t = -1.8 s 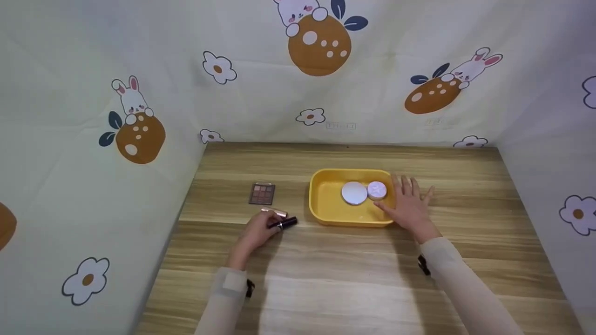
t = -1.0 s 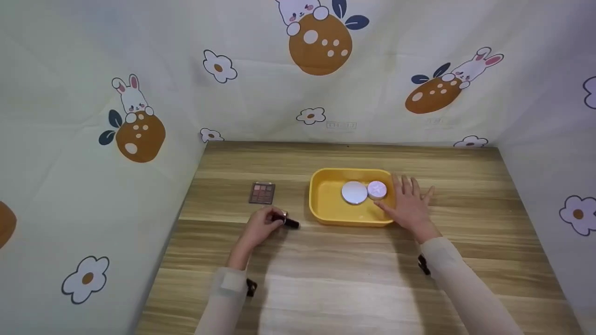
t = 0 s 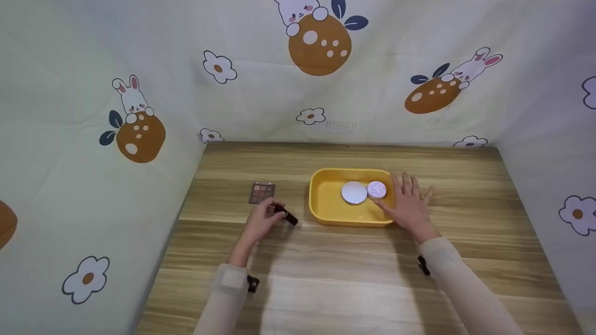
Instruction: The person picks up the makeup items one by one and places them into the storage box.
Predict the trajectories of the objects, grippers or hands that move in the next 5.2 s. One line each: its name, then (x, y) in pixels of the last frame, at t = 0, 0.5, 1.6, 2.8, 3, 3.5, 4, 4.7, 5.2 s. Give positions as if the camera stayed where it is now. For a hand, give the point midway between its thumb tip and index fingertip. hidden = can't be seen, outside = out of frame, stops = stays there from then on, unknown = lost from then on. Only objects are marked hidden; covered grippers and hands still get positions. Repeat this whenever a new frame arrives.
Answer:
black lipstick tube: (287, 215) (289, 209) (297, 200) (308, 197) (311, 196) (318, 196) (323, 196) (352, 198) (366, 206)
left hand: (281, 212) (282, 206) (290, 195) (302, 191) (305, 191) (313, 191) (319, 191) (351, 191) (364, 199)

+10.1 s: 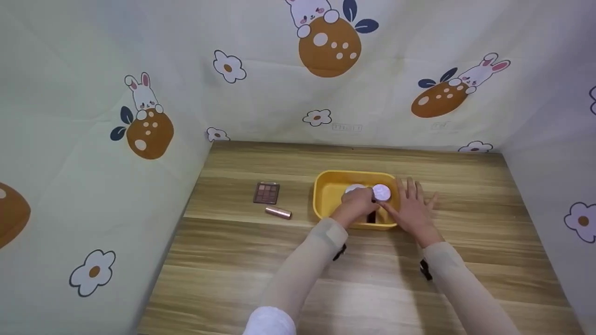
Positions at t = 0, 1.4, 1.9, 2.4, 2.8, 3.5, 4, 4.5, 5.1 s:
left hand: (372, 208) (343, 182) (326, 176) (309, 175) (295, 178) (273, 188) (265, 192) stops

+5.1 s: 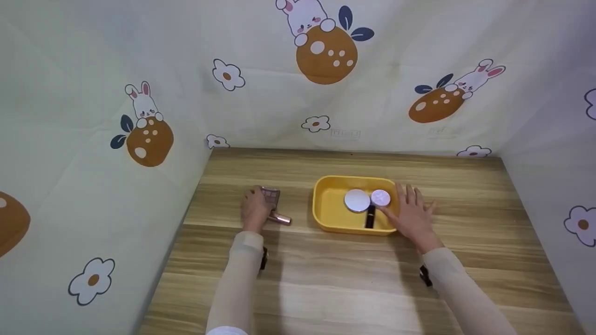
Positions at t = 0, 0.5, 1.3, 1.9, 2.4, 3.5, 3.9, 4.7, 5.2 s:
square eyeshadow palette: (267, 198) (268, 197) (270, 196) (270, 196) (269, 196) (270, 194) (273, 191) (282, 187) (287, 184)
left hand: (262, 199) (262, 198) (258, 193) (255, 192) (257, 193) (259, 190) (262, 189) (269, 185) (273, 183)

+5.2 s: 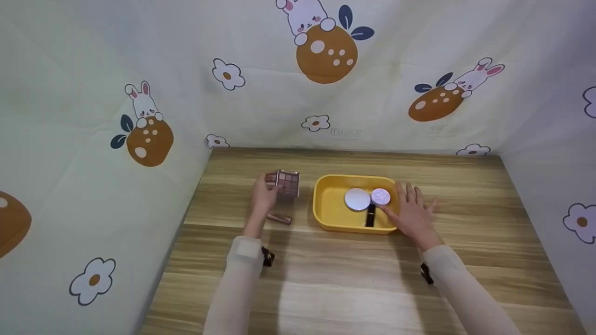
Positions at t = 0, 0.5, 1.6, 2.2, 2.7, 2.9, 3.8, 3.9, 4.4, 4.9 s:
square eyeshadow palette: (288, 183) (293, 183) (313, 187) (328, 192) (332, 199) stops
left hand: (274, 182) (280, 180) (302, 183) (320, 186) (328, 193) (328, 196) (334, 204) (337, 205) (340, 199) (323, 183)

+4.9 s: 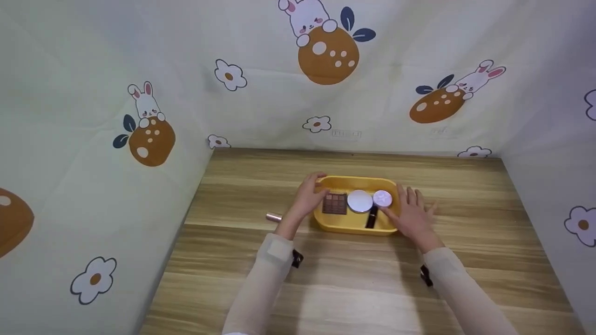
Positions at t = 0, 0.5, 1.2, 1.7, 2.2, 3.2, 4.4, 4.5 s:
left hand: (324, 184) (300, 185) (283, 197) (274, 204) (273, 213) (276, 219) (276, 211) (276, 211)

